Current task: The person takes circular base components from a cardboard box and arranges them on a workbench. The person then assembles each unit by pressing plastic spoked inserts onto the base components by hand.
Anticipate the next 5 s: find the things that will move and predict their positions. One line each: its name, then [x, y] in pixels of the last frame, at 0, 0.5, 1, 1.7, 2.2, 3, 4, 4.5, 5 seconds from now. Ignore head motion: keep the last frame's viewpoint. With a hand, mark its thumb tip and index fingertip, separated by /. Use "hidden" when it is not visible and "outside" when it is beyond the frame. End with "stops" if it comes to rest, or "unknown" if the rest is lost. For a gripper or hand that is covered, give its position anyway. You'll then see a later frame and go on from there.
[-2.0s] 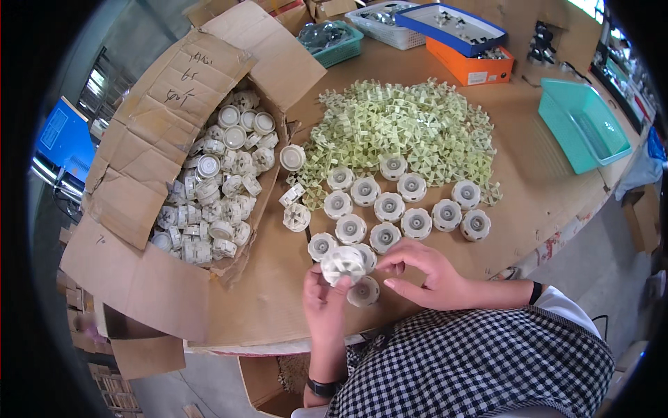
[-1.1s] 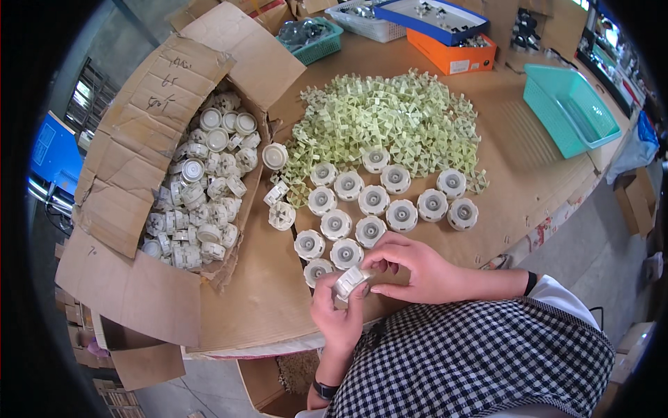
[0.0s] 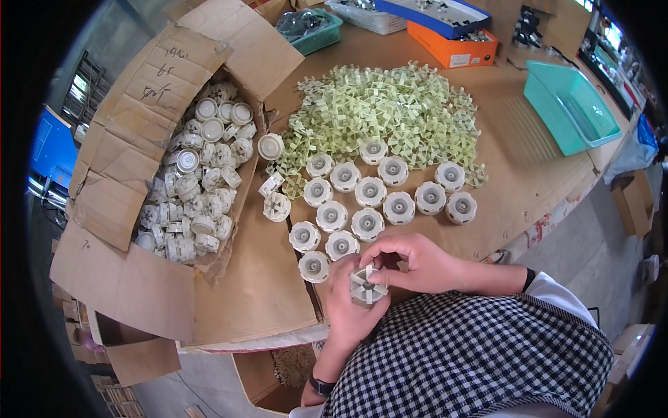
white circular base: [366, 286] [367, 288] [367, 288] [390, 277] [376, 255] stops
white circular base: [271, 185] [271, 185] [271, 185] [271, 185] [271, 185] [329, 244] [366, 265] [317, 271] [285, 265]
white spoked plastic inserts: [367, 286] [368, 289] [371, 294] [412, 237] [423, 240] [408, 251] [393, 270] [399, 264] [388, 281]
left hand: [386, 291]/[361, 257] [388, 297]/[355, 261] [393, 300]/[360, 261] [403, 292]/[384, 264] [293, 210]/[262, 192] [319, 245]/[313, 234] [392, 286]/[371, 241] [338, 285]/[316, 264] [295, 275]/[265, 259]
right hand: [373, 281]/[366, 267] [373, 295]/[371, 280] [376, 302]/[377, 293] [421, 230]/[423, 227] [417, 230]/[420, 228] [382, 260]/[370, 238] [382, 276]/[380, 262] [398, 265]/[393, 255] [387, 284]/[385, 273]

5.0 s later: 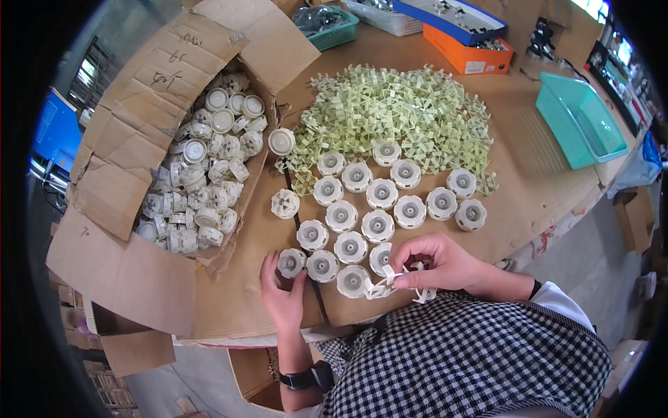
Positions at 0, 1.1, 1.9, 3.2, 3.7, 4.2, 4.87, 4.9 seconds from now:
white circular base: hidden [295, 267] [367, 273] [373, 287] [371, 279] [350, 287] [279, 275] [279, 271]
white spoked plastic inserts: [399, 284] [404, 291] [403, 287] [407, 289] [410, 290] [385, 318] [395, 316] [396, 315]
left hand: [300, 272]/[270, 255] [298, 271]/[288, 262] [374, 286]/[353, 248] [393, 305]/[370, 262] [393, 297]/[361, 256] [371, 302]/[330, 274] [293, 286]/[265, 273] [293, 282]/[266, 269]
right hand: [398, 287]/[395, 276] [379, 286]/[368, 269] [377, 290]/[386, 268] [385, 289]/[382, 280] [390, 299]/[386, 291] [392, 332]/[389, 323] [387, 316]/[382, 311] [386, 312]/[382, 309]

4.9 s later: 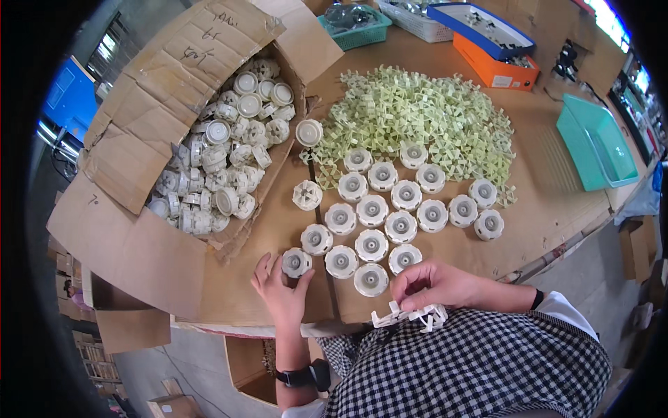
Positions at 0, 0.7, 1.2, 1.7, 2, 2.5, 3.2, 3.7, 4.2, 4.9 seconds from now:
white circular base: [307, 194] [307, 196] [309, 211] [368, 255] [374, 260] [382, 257] [382, 277] [370, 271] [291, 281] [305, 292]
white spoked plastic inserts: [412, 316] [426, 306] [435, 288] [412, 261] [412, 260] [415, 262] [409, 279] [425, 275] [421, 267] [420, 265]
left hand: [306, 275]/[279, 259] [315, 201]/[292, 187] [312, 217]/[301, 204] [370, 260]/[359, 252] [373, 265]/[363, 247] [391, 281]/[378, 228] [398, 292]/[388, 244] [385, 289]/[363, 247] [305, 289]/[278, 268] [313, 308]/[298, 276]
right hand: [404, 312]/[399, 308] [418, 309]/[405, 302] [419, 294]/[406, 285] [394, 274]/[380, 244] [397, 276]/[397, 249] [402, 266]/[390, 250] [399, 274]/[390, 265] [414, 266]/[404, 255] [418, 255]/[410, 245] [416, 255]/[410, 247]

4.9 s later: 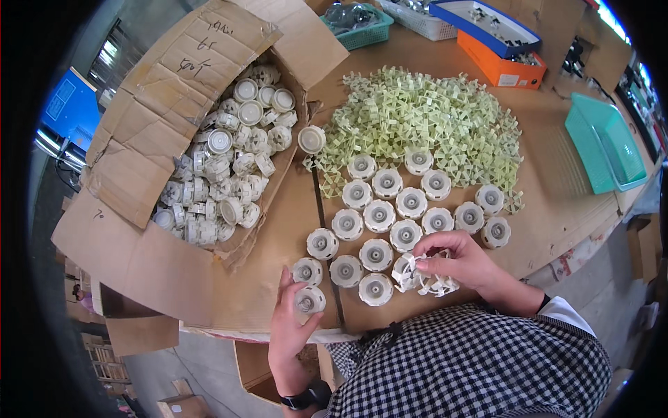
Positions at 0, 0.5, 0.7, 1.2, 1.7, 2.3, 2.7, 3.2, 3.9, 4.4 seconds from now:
white circular base: [307, 272] [309, 274] [301, 259] [302, 231] stops
white circular base: [309, 302] [318, 307] [310, 289] [317, 263] stops
white circular base: [231, 211] [231, 211] [231, 211] [231, 211] [233, 219] [364, 270] [385, 267] [387, 286] [387, 287] [385, 292]
white spoked plastic inserts: [423, 276] [421, 280] [421, 281] [428, 279] [439, 283] [415, 299] [416, 304] stops
left hand: [318, 315]/[302, 285] [324, 323]/[317, 290] [319, 302]/[306, 273] [276, 233]/[258, 220] [229, 222]/[222, 214] [364, 275]/[353, 258] [382, 279]/[365, 243] [395, 311]/[382, 257] [399, 306]/[377, 263] [402, 307]/[383, 266]
right hand: [418, 266]/[412, 258] [415, 274]/[409, 266] [414, 276]/[408, 267] [420, 275]/[413, 265] [430, 264]/[420, 264] [392, 277]/[382, 257] [396, 285]/[403, 273] [400, 288]/[401, 279] [408, 302]/[416, 284] [402, 304]/[398, 294]

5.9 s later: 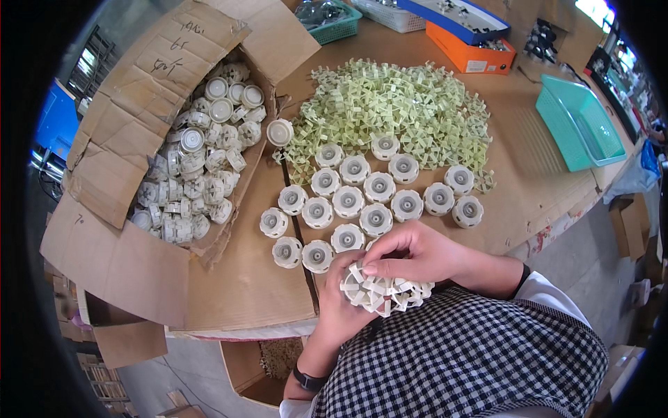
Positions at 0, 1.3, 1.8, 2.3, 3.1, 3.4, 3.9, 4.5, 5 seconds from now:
white circular base: [357, 282] [363, 271] [274, 287] [281, 273] stops
white spoked plastic inserts: [389, 292] [378, 320] [401, 299] [388, 295] [355, 282] [243, 352] hidden hidden hidden
left hand: [392, 298]/[357, 253] [394, 288]/[363, 250] [302, 287]/[265, 274] [298, 278]/[265, 264] [378, 295]/[340, 257] [252, 346]/[225, 354] [247, 371]/[240, 373] [305, 270]/[293, 254] [386, 256]/[388, 241]
right hand: [369, 273]/[360, 271] [381, 311]/[373, 306] [395, 287]/[388, 289] [378, 279]/[369, 278] [357, 269]/[351, 256] [368, 276]/[360, 263] [376, 288]/[369, 284] [420, 261]/[415, 254] [474, 197]/[474, 193]

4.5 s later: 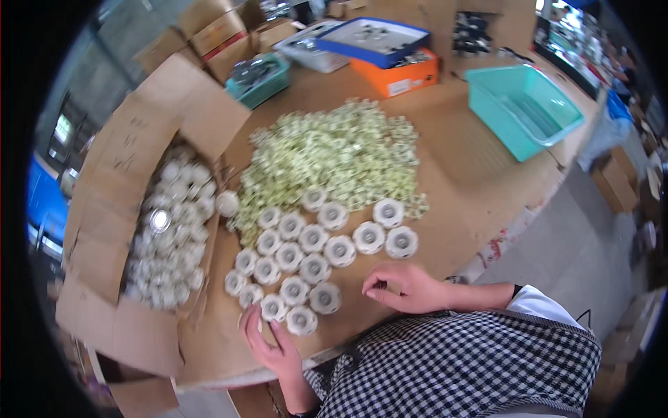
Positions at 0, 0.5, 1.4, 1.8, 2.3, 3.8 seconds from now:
pale green spoked insert: hidden hidden [452, 190] [450, 193] [445, 208] [417, 246]
white circular base: [401, 242] [401, 242] [401, 242] [415, 238] [418, 244] [418, 245]
left hand: [269, 322]/[254, 308] [337, 297]/[337, 282] [405, 261]/[395, 226] [412, 261]/[404, 221] [413, 257]/[409, 243] [392, 277]/[403, 252]
right hand: [374, 295]/[369, 289] [424, 218]/[424, 213] [459, 216]/[467, 181] [461, 208]/[464, 187] [455, 224]/[458, 204] [422, 265]/[426, 243]

